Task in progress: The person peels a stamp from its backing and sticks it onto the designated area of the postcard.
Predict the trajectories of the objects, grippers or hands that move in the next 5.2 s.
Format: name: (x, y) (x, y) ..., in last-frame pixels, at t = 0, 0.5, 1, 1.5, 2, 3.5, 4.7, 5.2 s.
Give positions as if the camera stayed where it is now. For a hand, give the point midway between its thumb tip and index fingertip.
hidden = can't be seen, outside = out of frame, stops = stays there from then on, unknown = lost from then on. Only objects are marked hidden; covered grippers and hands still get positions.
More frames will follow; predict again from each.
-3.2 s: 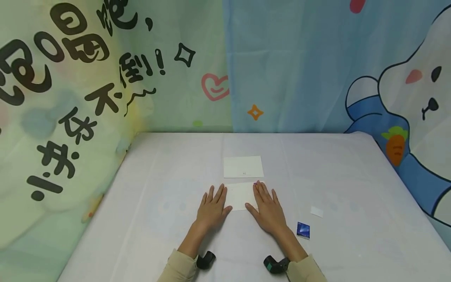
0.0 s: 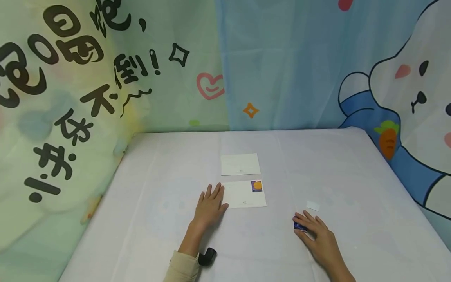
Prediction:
right hand: (300, 220) (301, 219) (267, 200) (254, 194) (253, 195) (264, 200) (269, 195) (269, 195)

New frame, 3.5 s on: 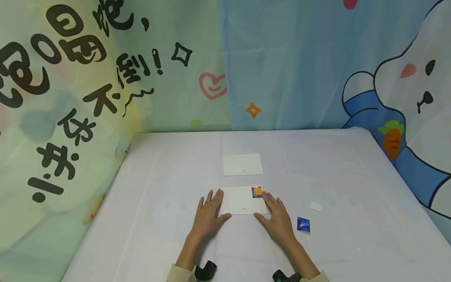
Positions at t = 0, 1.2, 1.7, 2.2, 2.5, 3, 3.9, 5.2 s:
white postcard with orange and purple stamp: (243, 201) (245, 196) (244, 196) (235, 191) (210, 182) (187, 183) (187, 187) (189, 189)
right hand: (267, 201) (272, 196) (272, 195) (261, 190) (237, 182) (214, 183) (214, 187) (235, 181)

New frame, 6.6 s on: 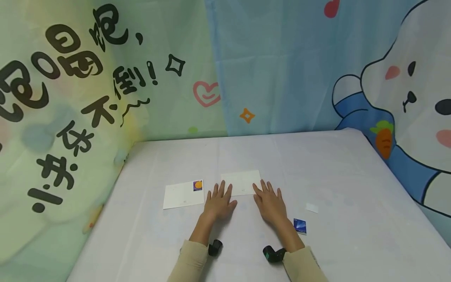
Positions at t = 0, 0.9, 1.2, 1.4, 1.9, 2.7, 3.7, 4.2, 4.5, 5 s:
plain white postcard: (242, 183) (245, 206) stops
blue stamp: (300, 226) (300, 226) (300, 226) (300, 226) (300, 226) (300, 226) (299, 226) (298, 225) (298, 224) (277, 219)
left hand: (242, 191) (244, 216) (243, 212) stops

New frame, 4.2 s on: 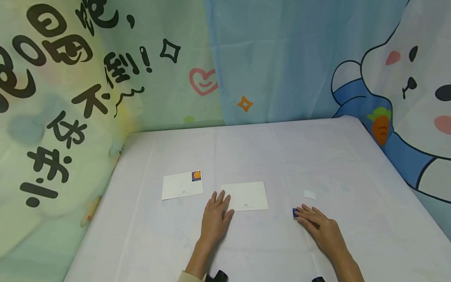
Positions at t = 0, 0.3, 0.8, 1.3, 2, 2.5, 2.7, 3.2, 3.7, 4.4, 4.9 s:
blue stamp: (297, 213) (297, 212) (277, 208) (264, 206) (259, 209) (256, 208) stops
left hand: (240, 201) (241, 200) (261, 203) (264, 207) (264, 210) (258, 206) (256, 204) (257, 204) (260, 204) stops
right hand: (303, 212) (305, 210) (286, 202) (274, 199) (271, 203) (270, 202) (270, 203) (269, 201) (263, 200) (258, 202) (258, 202)

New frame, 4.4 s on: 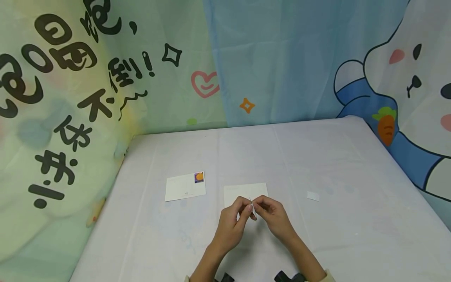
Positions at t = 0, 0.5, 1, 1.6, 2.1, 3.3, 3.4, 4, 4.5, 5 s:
small white backing paper: hidden hidden hidden hidden hidden hidden hidden (254, 201) (256, 196) (264, 193)
right hand: (259, 204) (259, 203) (259, 202) (260, 200) (258, 203) (259, 202) (260, 201) (261, 199) (268, 193) (276, 190)

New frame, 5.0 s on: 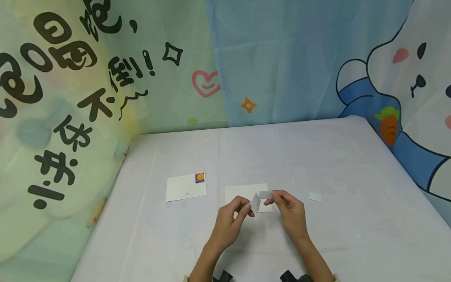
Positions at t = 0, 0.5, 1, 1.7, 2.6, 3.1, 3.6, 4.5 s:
small white backing paper: (266, 194) (287, 191) (313, 194) (332, 199) stops
right hand: (278, 191) (298, 188) (323, 190) (348, 198) (352, 198) (350, 193) (326, 184) (269, 201)

